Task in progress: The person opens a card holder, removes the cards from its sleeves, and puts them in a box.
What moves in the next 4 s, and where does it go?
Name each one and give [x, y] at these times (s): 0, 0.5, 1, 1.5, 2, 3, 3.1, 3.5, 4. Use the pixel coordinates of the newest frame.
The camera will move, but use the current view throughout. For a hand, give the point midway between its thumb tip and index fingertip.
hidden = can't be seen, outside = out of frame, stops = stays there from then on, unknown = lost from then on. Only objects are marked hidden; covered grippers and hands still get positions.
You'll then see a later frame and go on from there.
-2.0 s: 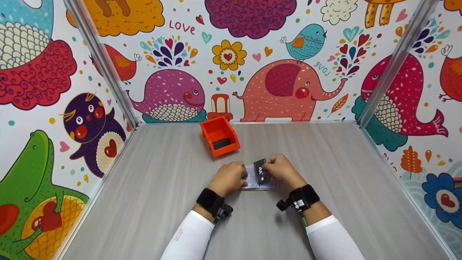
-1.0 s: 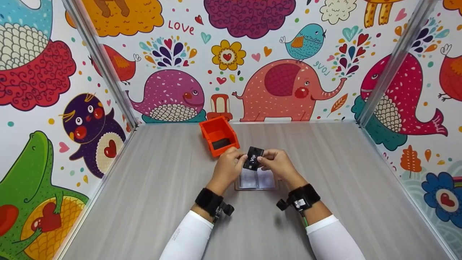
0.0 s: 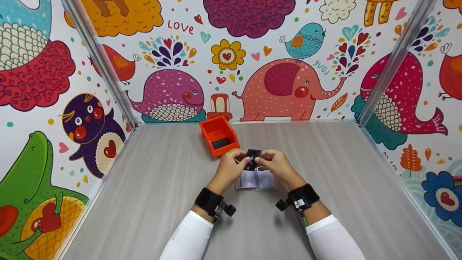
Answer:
black VIP card: [252, 160] [246, 154] [243, 152] [233, 146] [228, 139] hidden hidden hidden [221, 143]
left hand: [250, 160] [245, 156] [241, 155] [233, 150] [226, 143] [228, 149] [228, 150] [234, 152] [244, 169]
right hand: [256, 163] [255, 170] [263, 179] stops

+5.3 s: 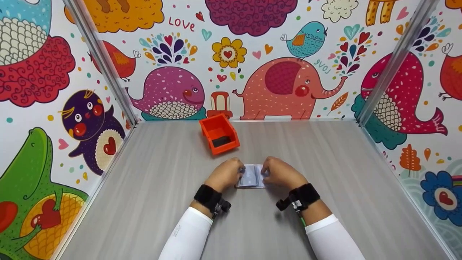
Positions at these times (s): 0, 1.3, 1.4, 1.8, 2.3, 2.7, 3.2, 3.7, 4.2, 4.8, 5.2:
right hand: [264, 181] [264, 175] [262, 175] [252, 179] [255, 178] [264, 168] [270, 169] [262, 170] [258, 174] stops

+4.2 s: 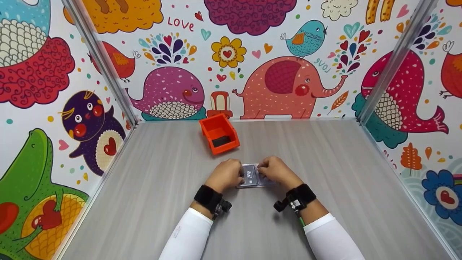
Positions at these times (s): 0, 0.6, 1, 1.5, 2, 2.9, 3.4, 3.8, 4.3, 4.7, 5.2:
black VIP card: [249, 175] [251, 172] [251, 173] [254, 172] [263, 165] [254, 158] [252, 159] [249, 156] [242, 151] [232, 145] [228, 138]
left hand: [242, 183] [245, 183] [245, 183] [246, 183] [246, 181] [248, 157] [251, 159] [248, 158] [240, 153] [233, 150] [227, 142]
right hand: [258, 173] [256, 171] [255, 173] [257, 173] [266, 166] [257, 160] [256, 162] [256, 163] [262, 176] [264, 179] [264, 179]

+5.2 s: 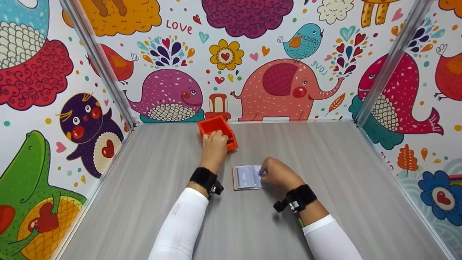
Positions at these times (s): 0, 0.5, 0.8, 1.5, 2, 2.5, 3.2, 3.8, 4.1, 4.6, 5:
left hand: [225, 144] [225, 144] [225, 147] [228, 149] [239, 160] [242, 175] [241, 177] [243, 180] stops
right hand: [262, 181] [262, 181] [262, 181] [262, 182] [262, 182] [263, 181] [262, 181] [258, 176] [249, 180] [254, 180] [261, 173]

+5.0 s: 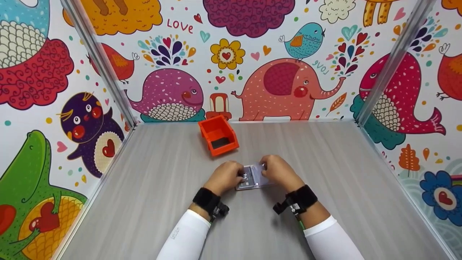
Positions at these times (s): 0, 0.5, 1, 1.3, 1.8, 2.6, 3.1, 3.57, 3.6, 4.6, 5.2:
black VIP card: [247, 177] [247, 177] [247, 177] [247, 177] [249, 175] [250, 174] [250, 173] [257, 166] [257, 165] [252, 160] [249, 156]
left hand: [243, 181] [243, 182] [241, 179] [240, 183] [244, 183] [245, 183] [244, 185] [243, 184] [243, 183] [248, 162] [245, 160]
right hand: [262, 173] [269, 172] [256, 176] [257, 176] [256, 174] [252, 174] [253, 174] [260, 169] [261, 168] [254, 165] [254, 164]

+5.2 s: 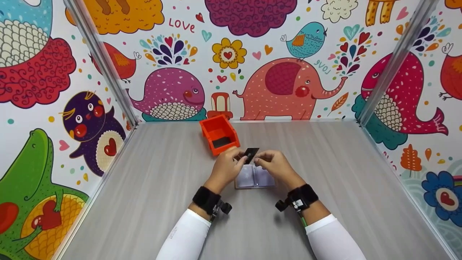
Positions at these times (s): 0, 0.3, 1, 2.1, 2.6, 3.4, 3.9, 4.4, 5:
black VIP card: [250, 155] [243, 151] [227, 140] [229, 138] [226, 140] [222, 141] stops
left hand: [246, 160] [240, 154] [225, 143] [226, 142] [227, 147] [244, 169] [241, 175] stops
right hand: [255, 163] [257, 168] [262, 179] [262, 183] stops

